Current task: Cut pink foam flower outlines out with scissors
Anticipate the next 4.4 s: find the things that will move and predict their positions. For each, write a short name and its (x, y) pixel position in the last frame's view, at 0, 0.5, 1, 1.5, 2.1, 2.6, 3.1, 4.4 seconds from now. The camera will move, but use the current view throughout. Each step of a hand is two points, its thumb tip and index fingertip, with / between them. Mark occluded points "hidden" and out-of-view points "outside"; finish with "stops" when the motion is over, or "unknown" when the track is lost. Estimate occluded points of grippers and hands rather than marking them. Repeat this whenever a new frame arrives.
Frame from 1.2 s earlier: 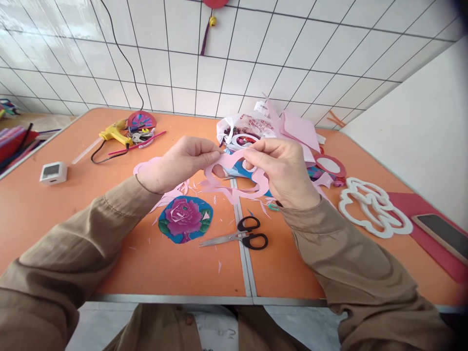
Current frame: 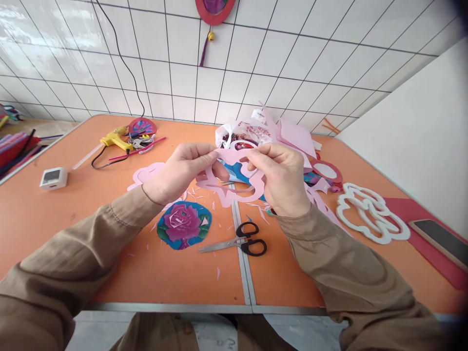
pink foam flower outline: (231, 176) (231, 178) (226, 183) (227, 189) (232, 179) (231, 180) (229, 181) (229, 190)
left hand: (225, 152)/(223, 172) (230, 153)/(222, 174) (225, 154)/(219, 176) (230, 162)/(223, 183) (234, 165)/(227, 170) (234, 164)/(226, 176) (229, 165)/(227, 177) (233, 170)/(229, 170)
right hand: (244, 152)/(249, 164) (243, 152)/(249, 163) (240, 151)/(240, 158) (236, 164)/(234, 170) (236, 160)/(242, 169) (239, 159)/(245, 168) (237, 161)/(242, 169) (230, 170)/(235, 179)

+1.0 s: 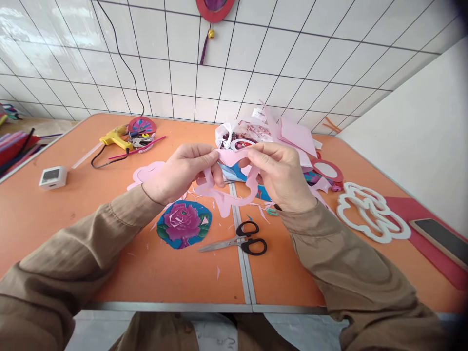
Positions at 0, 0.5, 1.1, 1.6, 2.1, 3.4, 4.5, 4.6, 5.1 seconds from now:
pink foam flower outline: (227, 182) (227, 188) (232, 177) (232, 179) (229, 180) (229, 189) (231, 202) (230, 198) (229, 187)
left hand: (225, 153)/(219, 175) (230, 160)/(224, 182) (235, 164)/(227, 169) (235, 162)/(226, 174) (230, 164)/(227, 176) (234, 169)/(229, 169) (237, 177)/(241, 178) (235, 173)/(241, 173) (240, 167)/(226, 174)
right hand: (240, 150)/(240, 157) (237, 162)/(234, 168) (237, 159)/(242, 168) (239, 158)/(245, 167) (238, 160)/(242, 168) (230, 169)/(236, 178) (225, 179)/(231, 180) (225, 177)/(233, 179) (239, 169)/(242, 179)

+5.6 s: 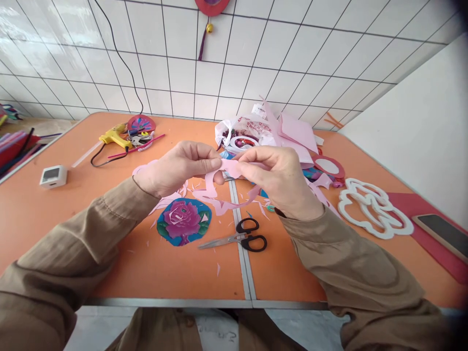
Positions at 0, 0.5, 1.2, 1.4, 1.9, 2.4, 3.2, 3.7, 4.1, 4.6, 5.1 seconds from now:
pink foam flower outline: (226, 187) (227, 199) (221, 208) (222, 210) (218, 177) (221, 179) (209, 189) (210, 186) (214, 190) (215, 183) (221, 159)
black-handled scissors: (238, 237) (238, 237) (238, 237) (238, 237) (238, 237) (237, 241) (297, 249) (247, 165) (247, 164) (266, 168) (245, 181)
left hand: (231, 164)/(223, 177) (231, 164)/(233, 174) (227, 164)/(226, 178) (226, 160)/(227, 173) (210, 138)/(210, 152) (207, 138)/(208, 148) (213, 143)/(218, 157) (210, 134)/(213, 152) (212, 134)/(215, 148) (211, 134)/(216, 150) (205, 131)/(207, 146)
right hand: (236, 166)/(237, 174) (234, 167)/(238, 176) (226, 170)/(231, 184) (225, 170)/(225, 182) (249, 217)/(247, 223) (251, 244)/(234, 240) (300, 282)/(254, 219) (263, 171)/(243, 153) (257, 167)/(247, 154) (250, 187)/(243, 170) (243, 209)/(232, 194)

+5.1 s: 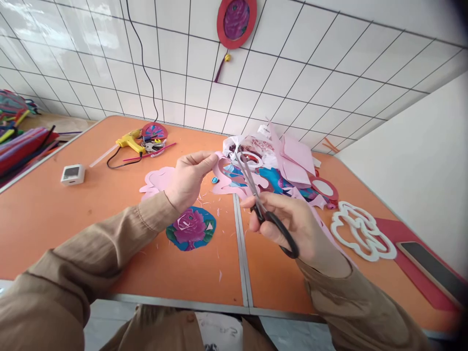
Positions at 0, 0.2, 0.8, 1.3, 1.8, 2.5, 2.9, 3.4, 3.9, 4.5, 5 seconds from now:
pink foam flower outline: (235, 177) (232, 176) (229, 174) (238, 198) (238, 201) (241, 205) (243, 207) (243, 208) (246, 209) (257, 209) (251, 182)
black-handled scissors: (257, 200) (252, 231) (222, 233) stops
left hand: (225, 153)/(224, 165) (218, 145)/(218, 156) (217, 142)/(216, 154) (237, 166)/(236, 177) (239, 170)/(236, 180) (241, 170)/(238, 181) (242, 174)/(237, 174) (239, 174)/(242, 172) (244, 176)/(241, 177) (247, 169)/(235, 203) (254, 186)/(237, 199)
right hand: (254, 224)/(241, 208) (243, 253)/(238, 220) (246, 243)/(234, 237) (238, 175)/(234, 166) (243, 171)/(229, 172) (243, 173)/(236, 179) (243, 175)/(239, 182) (239, 178)/(239, 187) (233, 180)/(238, 188) (237, 183)/(242, 195) (246, 184)/(244, 184)

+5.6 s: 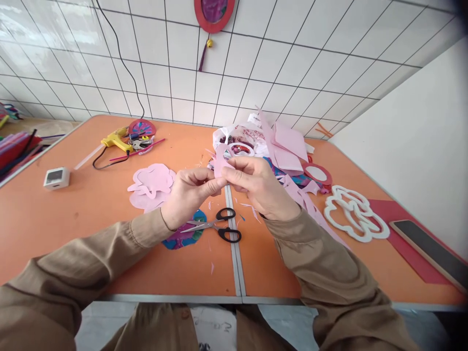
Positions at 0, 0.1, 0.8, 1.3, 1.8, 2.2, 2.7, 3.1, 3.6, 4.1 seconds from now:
pink foam flower outline: (221, 163) (221, 162) (206, 178) (201, 188) (188, 176) (183, 172) (187, 173) (174, 158) (182, 162) (184, 164)
black-handled scissors: (213, 225) (213, 225) (213, 225) (213, 225) (216, 224) (227, 231) (230, 216) (211, 212) (214, 209) (215, 208)
left hand: (238, 180)/(222, 195) (239, 182)/(222, 196) (219, 204)/(209, 199) (209, 203)/(197, 199) (199, 197)/(193, 197) (192, 194)/(184, 192) (196, 198)/(191, 197) (193, 198)/(187, 192) (200, 200)/(188, 195) (200, 199)/(191, 193)
right hand: (214, 169)/(225, 184) (216, 170)/(228, 183) (201, 194)/(217, 202) (221, 212)/(216, 211) (233, 231)/(217, 226) (250, 237)/(229, 228) (225, 235)/(219, 208) (211, 227)/(203, 208) (218, 216)/(206, 204) (220, 214)/(208, 205)

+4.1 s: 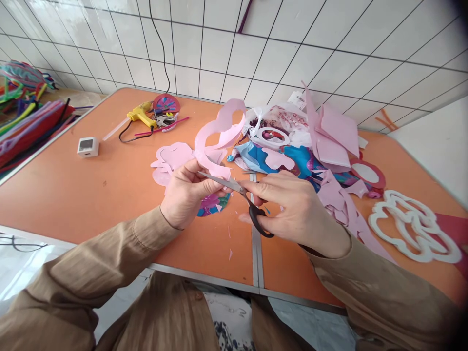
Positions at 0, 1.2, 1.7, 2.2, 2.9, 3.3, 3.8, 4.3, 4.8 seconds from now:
pink foam flower outline: (219, 137) (202, 146) (199, 150) (198, 152) (197, 152) (198, 151) (204, 152) (219, 164) (209, 148)
black-handled scissors: (246, 193) (240, 190) (239, 191) (238, 191) (249, 184) (248, 186) (251, 184) (265, 174) (250, 192)
left hand: (236, 181)/(221, 174) (231, 180)/(222, 180) (231, 180)/(222, 188) (231, 181)/(222, 188) (231, 176)/(218, 183) (228, 177)/(216, 179) (235, 180)/(219, 184) (241, 193)/(228, 190) (225, 197)/(210, 200)
right hand: (247, 201)/(235, 190) (240, 200)/(230, 184) (233, 204)/(228, 185) (232, 205)/(225, 183) (235, 200)/(231, 186) (237, 200)/(232, 188) (241, 198)/(235, 178) (242, 190)/(239, 166) (238, 208)/(230, 193)

